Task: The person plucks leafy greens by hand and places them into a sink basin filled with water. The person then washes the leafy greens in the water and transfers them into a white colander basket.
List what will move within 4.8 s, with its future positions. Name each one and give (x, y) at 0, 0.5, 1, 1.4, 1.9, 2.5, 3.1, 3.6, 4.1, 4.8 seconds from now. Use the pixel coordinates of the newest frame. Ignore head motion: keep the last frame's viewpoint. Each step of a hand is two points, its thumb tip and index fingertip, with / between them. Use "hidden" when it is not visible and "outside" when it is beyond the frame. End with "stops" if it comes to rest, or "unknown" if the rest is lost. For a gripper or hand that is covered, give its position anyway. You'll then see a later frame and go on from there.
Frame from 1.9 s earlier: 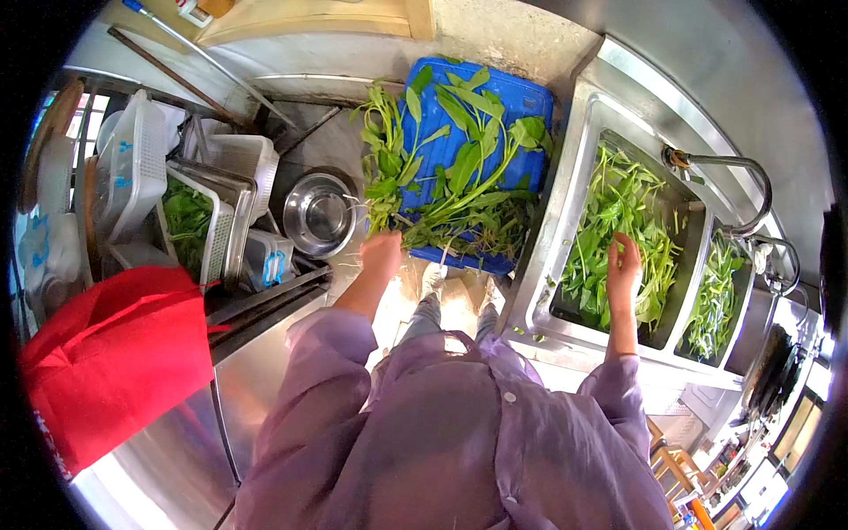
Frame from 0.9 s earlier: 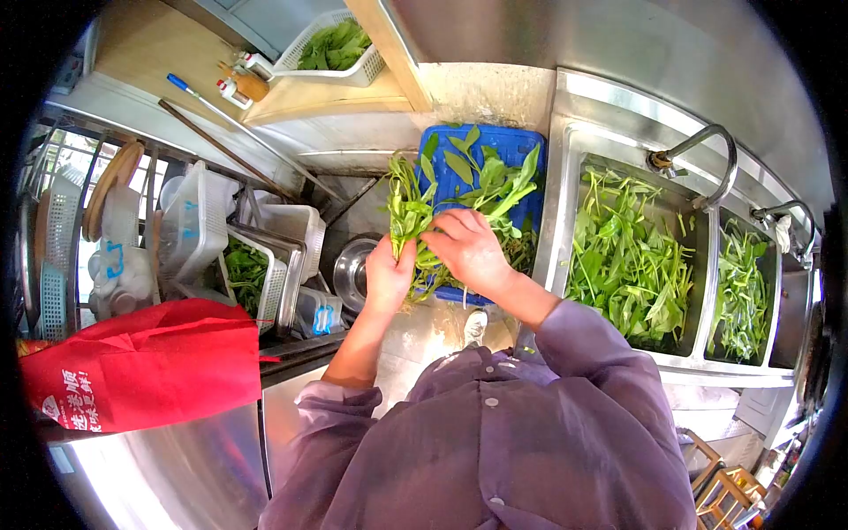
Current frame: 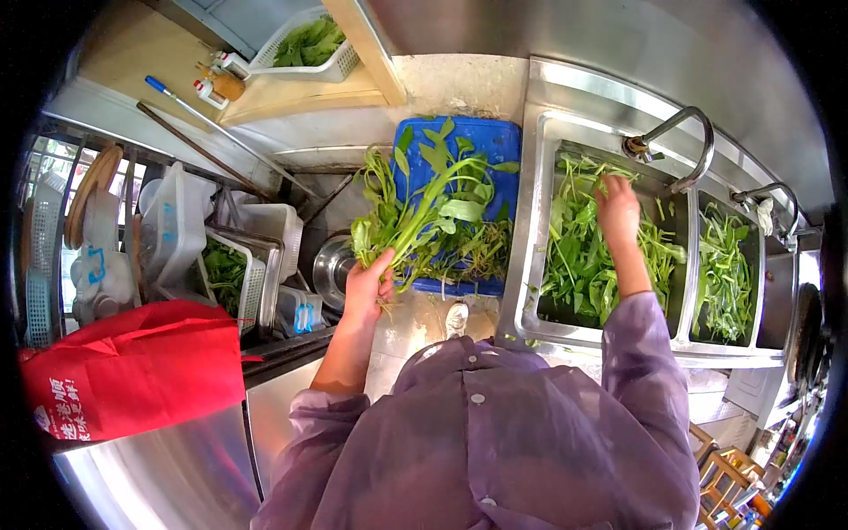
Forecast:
thick water spinach bunch with roots: (421, 212) (424, 207) (403, 189) (413, 172) (480, 203) (527, 251) (538, 255) (562, 282) (555, 270) (562, 262)
left hand: (386, 248)/(382, 260) (395, 254)/(399, 260) (347, 271)/(354, 280) (316, 283)/(334, 277) (337, 294)/(348, 281) (433, 264)/(431, 250) (450, 254)/(446, 245) (504, 289)/(500, 282) (512, 282)/(507, 278) (516, 260)/(509, 255)
right hand: (605, 185)/(606, 181) (420, 267)/(418, 259) (568, 182)/(569, 178) (609, 189)/(609, 180) (588, 176)/(597, 160) (605, 250)/(604, 250) (615, 266)/(617, 255) (651, 241)/(645, 244) (624, 248)/(615, 248) (646, 249)/(630, 246)

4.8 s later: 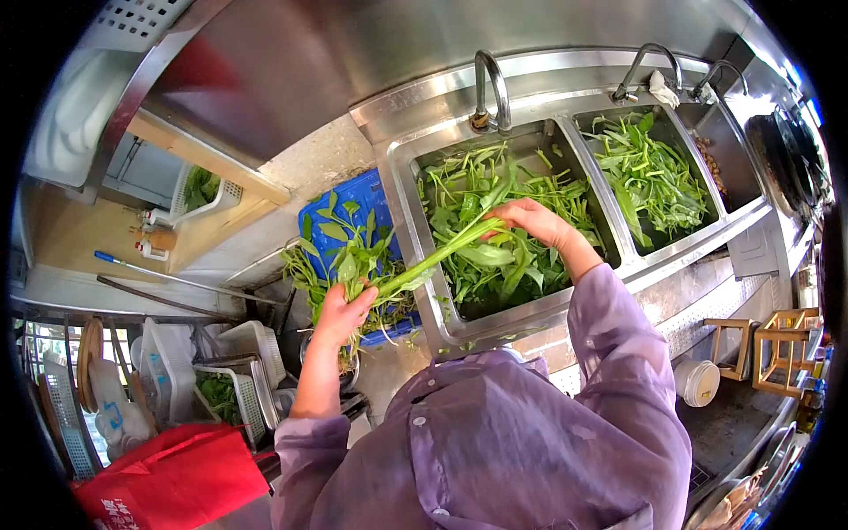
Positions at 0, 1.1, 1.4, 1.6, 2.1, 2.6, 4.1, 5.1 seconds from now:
thick water spinach bunch with roots: (417, 269) (396, 264) (392, 269) (399, 271) (446, 289) (549, 430) hidden hidden
long leafy water spinach stalk: (364, 245) (364, 245) (364, 245) (364, 245) (364, 245) (364, 245) (369, 269) (367, 272)
left hand: (372, 289)/(368, 287) (395, 269)/(390, 277) (397, 270)/(393, 283) (405, 276)/(402, 289) (448, 326)/(446, 288) (502, 460)/(529, 435) (356, 335)/(350, 336) (321, 339)/(338, 349)
right hand: (500, 209)/(490, 215) (504, 185)/(496, 192) (436, 246)/(441, 241) (493, 191)/(485, 201) (434, 297)/(436, 286) (548, 426)/(549, 419) (487, 389)/(490, 381) (328, 284)/(327, 288)

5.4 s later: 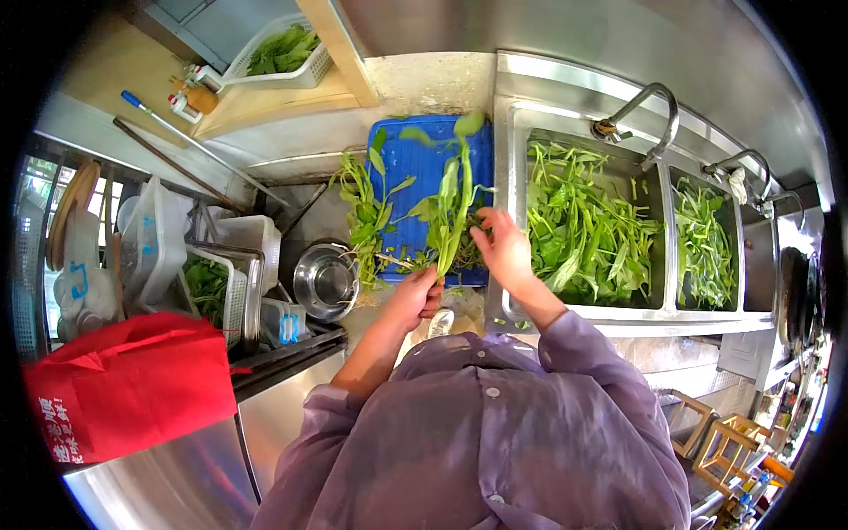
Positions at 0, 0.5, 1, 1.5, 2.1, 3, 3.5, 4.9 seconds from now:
long leafy water spinach stalk: (456, 212) (460, 210) (467, 224) (458, 228) (483, 245) (476, 249) (476, 244) (509, 232)
left hand: (436, 265)/(440, 283) (439, 264)/(444, 285) (451, 258)/(458, 281) (396, 303)/(394, 302) (405, 287)/(397, 277) (429, 262)/(426, 253) (445, 240)/(442, 230) (505, 253)/(500, 247)
right hand: (479, 232)/(481, 213) (458, 277)/(457, 263) (481, 249)/(481, 241) (616, 222)/(621, 210) (614, 231)/(612, 215) (594, 250)/(589, 237) (597, 275)/(592, 268) (621, 221)/(619, 226)

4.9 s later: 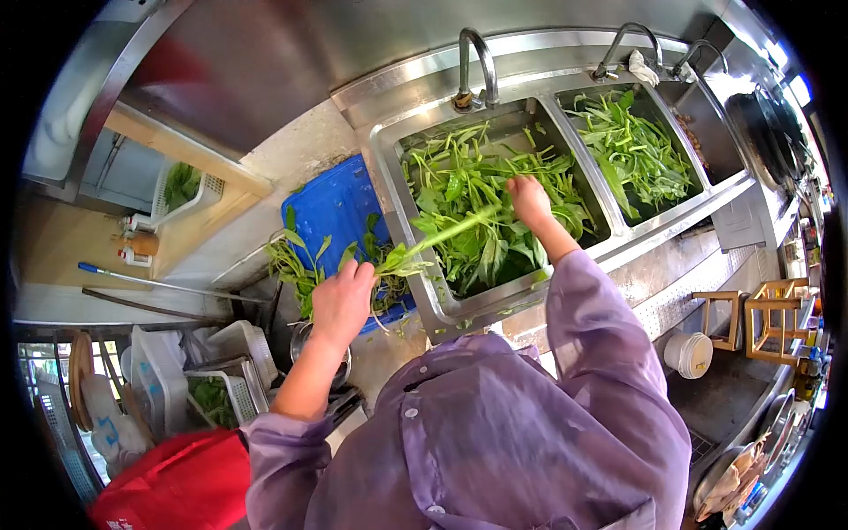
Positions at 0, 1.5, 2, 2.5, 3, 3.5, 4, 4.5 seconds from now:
long leafy water spinach stalk: (424, 244) (375, 286) (367, 293) (552, 389) outside hidden hidden hidden
left hand: (374, 281)/(365, 279) (378, 300)/(382, 306) (381, 311)/(384, 308) (505, 400)/(514, 375) (529, 430)/(528, 421) (417, 418)/(416, 409) (361, 383)/(363, 378) (353, 379)/(355, 377)
right hand: (508, 180)/(513, 184) (391, 281)/(387, 273) (420, 279)/(431, 265) (552, 385)/(546, 385) outside (541, 371)/(547, 357) (412, 331)/(432, 308) (413, 302)/(419, 276)

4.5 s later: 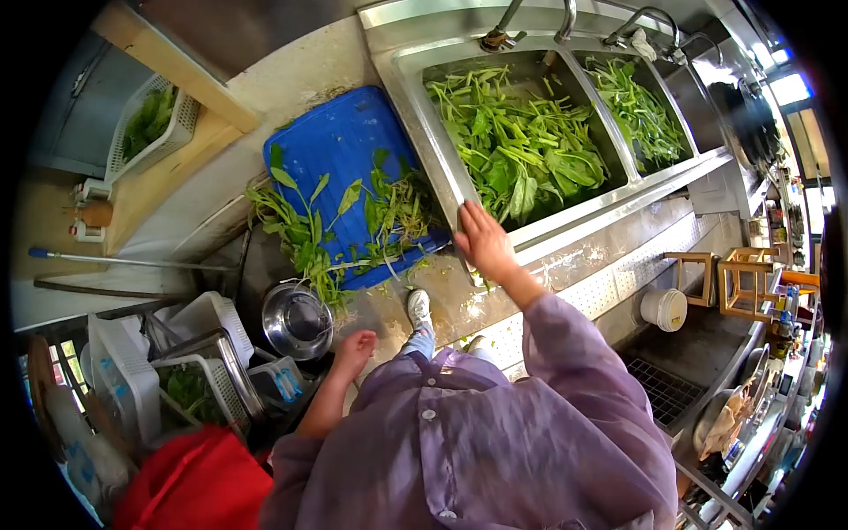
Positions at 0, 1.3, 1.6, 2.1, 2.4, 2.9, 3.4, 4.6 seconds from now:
thin water spinach stalk: (326, 228) (326, 228) (326, 228) (326, 228) (326, 228) (363, 243) (424, 181) (477, 190)
left hand: (375, 339)/(374, 337) (476, 353)/(469, 349) (465, 356)/(457, 355) (331, 319)/(326, 322) (323, 291)/(315, 293) (301, 296)/(309, 294) (339, 272)/(354, 262) (444, 214)/(448, 210)
right hand: (457, 237)/(465, 207) (658, 466)/(659, 465) (656, 493)/(654, 499) (550, 305)/(551, 297) (522, 327)/(526, 320) (455, 259)/(453, 250) (494, 179)/(486, 155) (542, 181)/(540, 175)

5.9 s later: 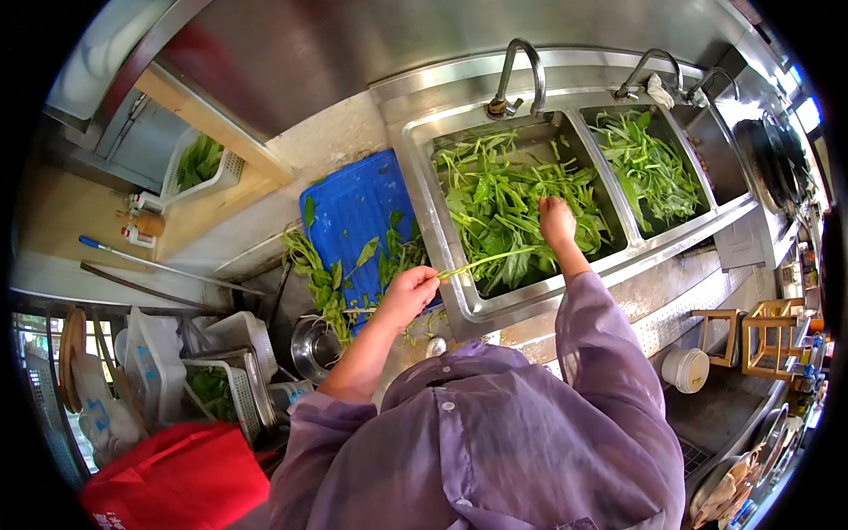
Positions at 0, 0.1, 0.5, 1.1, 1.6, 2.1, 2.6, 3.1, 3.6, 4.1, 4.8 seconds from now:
thin water spinach stalk: (480, 261) (465, 264) (451, 285) hidden hidden hidden hidden hidden hidden hidden hidden
leafy water spinach bunch: (319, 276) (319, 276) (319, 276) (319, 276) (330, 282) (356, 247) (370, 250) (349, 246) (353, 246) (385, 255) (438, 232)
left hand: (439, 282)/(446, 282) (434, 280)/(441, 282) (441, 297)/(441, 299) (333, 332)/(328, 339) (352, 317)/(338, 312) (363, 318)/(355, 307) (351, 307)/(357, 305) (340, 278)/(348, 284) (291, 340)/(292, 333) (284, 330)/(281, 321) (347, 276)/(356, 279)
right hand: (540, 198)/(545, 203) (521, 203)/(524, 195) (463, 280)/(465, 276) (518, 250)/(516, 234) (531, 271)/(530, 260) (390, 288)/(388, 285) (364, 275)/(362, 270) (338, 306)/(339, 294) (406, 219)/(412, 215) (468, 193)/(461, 174) (531, 209)/(533, 198)

